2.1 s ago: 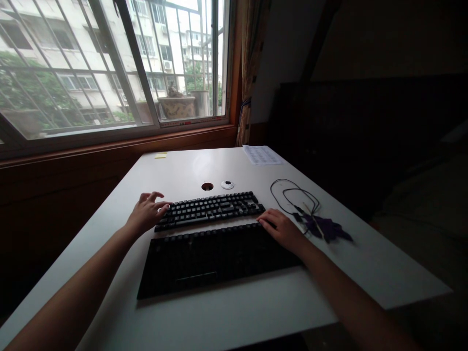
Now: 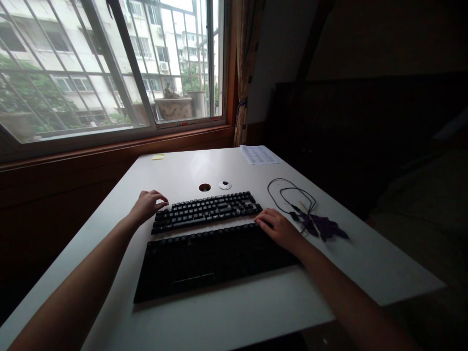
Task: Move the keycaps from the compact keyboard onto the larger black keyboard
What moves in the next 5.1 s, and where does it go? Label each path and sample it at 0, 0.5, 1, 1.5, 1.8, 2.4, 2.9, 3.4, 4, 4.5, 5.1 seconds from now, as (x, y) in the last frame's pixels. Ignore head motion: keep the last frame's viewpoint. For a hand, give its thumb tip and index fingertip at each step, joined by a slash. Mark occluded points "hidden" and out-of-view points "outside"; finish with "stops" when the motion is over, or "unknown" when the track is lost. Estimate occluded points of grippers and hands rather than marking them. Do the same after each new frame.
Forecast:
small black keycap: (168, 204) (160, 214) (165, 227) (178, 238) (179, 240) (181, 240) (179, 241) (178, 243) (167, 248) stops
left hand: (169, 202)/(167, 203) (160, 218)/(161, 213) (163, 232)/(167, 226) (168, 241)/(169, 233) (173, 245)/(171, 236) (175, 247)/(174, 238) (174, 246)/(173, 239) (154, 239)/(156, 242) (155, 245)/(155, 249) (160, 248)/(162, 249) (159, 249)/(161, 251)
right hand: (260, 221)/(255, 224) (260, 222)/(255, 224) (232, 222)/(229, 223) (182, 245)/(180, 238) (182, 247)/(181, 239) (185, 246)/(182, 240) (184, 247)/(182, 240) (181, 249)/(180, 243) (169, 256)/(169, 248) (169, 256)/(170, 248) (172, 250)/(168, 247)

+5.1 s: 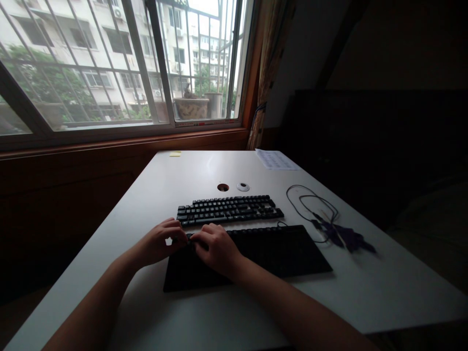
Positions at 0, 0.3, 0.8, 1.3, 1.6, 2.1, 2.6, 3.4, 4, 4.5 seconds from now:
left hand: (185, 242)/(186, 244) (178, 235)/(180, 237) (179, 235)/(179, 239) (179, 238)/(177, 239) (177, 238)/(177, 238) stops

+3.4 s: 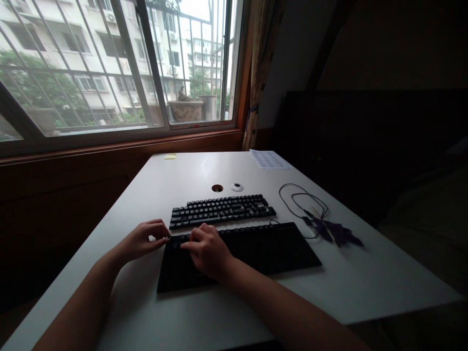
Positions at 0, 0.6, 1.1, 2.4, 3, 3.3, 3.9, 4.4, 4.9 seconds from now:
small black keycap: (189, 204) (189, 204) (189, 204) (189, 204) (189, 204) (189, 204) (188, 203) (186, 202) (186, 216)
left hand: (168, 241)/(168, 240) (168, 241)/(168, 241) (168, 240)/(168, 241) (168, 236)/(168, 237) (182, 201)/(182, 203) (189, 200)/(186, 200) (187, 200)/(186, 201) (187, 200)/(185, 200) (183, 219)/(183, 215)
right hand: (190, 249)/(181, 248) (189, 249)/(181, 248) (190, 248)/(181, 248) (190, 249)/(181, 248) (191, 247)/(181, 247) (191, 247)/(181, 246) (190, 247)/(182, 244) (196, 237)/(186, 234) (208, 223)/(199, 220)

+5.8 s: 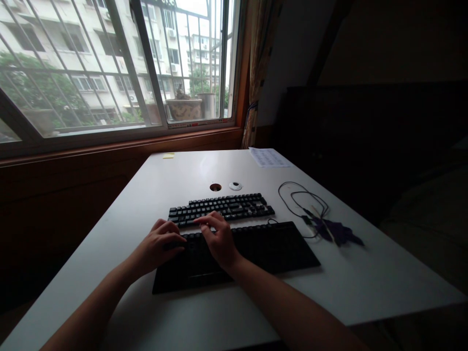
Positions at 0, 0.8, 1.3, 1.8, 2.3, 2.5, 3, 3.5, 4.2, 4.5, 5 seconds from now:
left hand: (182, 247)/(185, 243) (182, 247)/(185, 243) (181, 247)/(188, 241) (182, 247)/(185, 241) (179, 248)/(180, 243) (177, 247)/(179, 245) (175, 247)/(175, 247) (171, 248)/(173, 240) stops
right hand: (204, 225)/(194, 224) (202, 227)/(192, 226) (202, 228)/(191, 227) (197, 240)/(188, 241) (188, 249)/(185, 246) (186, 248)/(185, 247) (187, 246)/(185, 245) (186, 246)/(188, 249) (185, 246)/(187, 248) (186, 248)/(185, 246) (186, 247)/(189, 249)

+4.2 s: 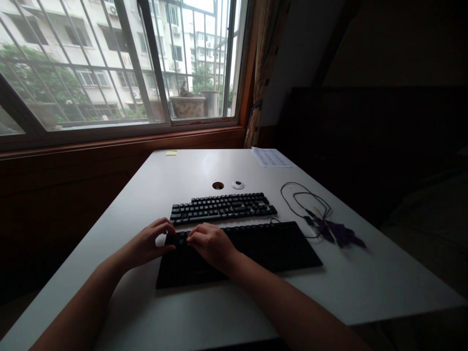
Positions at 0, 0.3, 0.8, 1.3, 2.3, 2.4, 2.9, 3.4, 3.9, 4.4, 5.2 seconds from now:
left hand: (173, 245)/(174, 237) (173, 245)/(174, 237) (173, 246)/(174, 237) (173, 246)/(174, 237) (173, 245)/(174, 236) (173, 245)/(174, 237) (173, 245)/(174, 237) (172, 235)/(174, 231) (181, 200)/(180, 201) (194, 199)/(192, 198) (183, 202)/(183, 200)
right hand: (188, 243)/(189, 245) (188, 244)/(188, 243) (189, 243)/(191, 246) (191, 246)/(189, 245) (189, 246)/(189, 246) (189, 245)/(189, 245) (189, 246)/(190, 246) (220, 214)/(217, 217) (259, 213)/(254, 214) stops

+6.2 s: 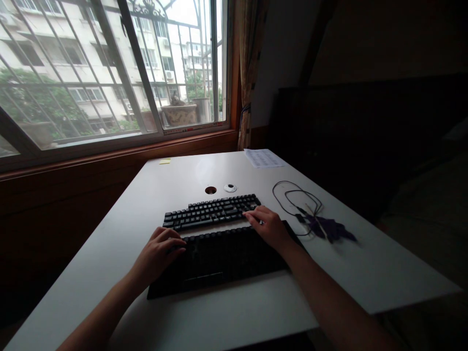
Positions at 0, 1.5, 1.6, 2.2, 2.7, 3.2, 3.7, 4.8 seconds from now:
left hand: (184, 250)/(186, 245) (172, 250)/(175, 237) (169, 251)/(172, 238) (163, 253)/(167, 243) stops
right hand: (248, 215)/(244, 217) (239, 225)/(232, 222) (232, 231)/(223, 225) (190, 263)/(184, 248) (192, 259)/(184, 248) stops

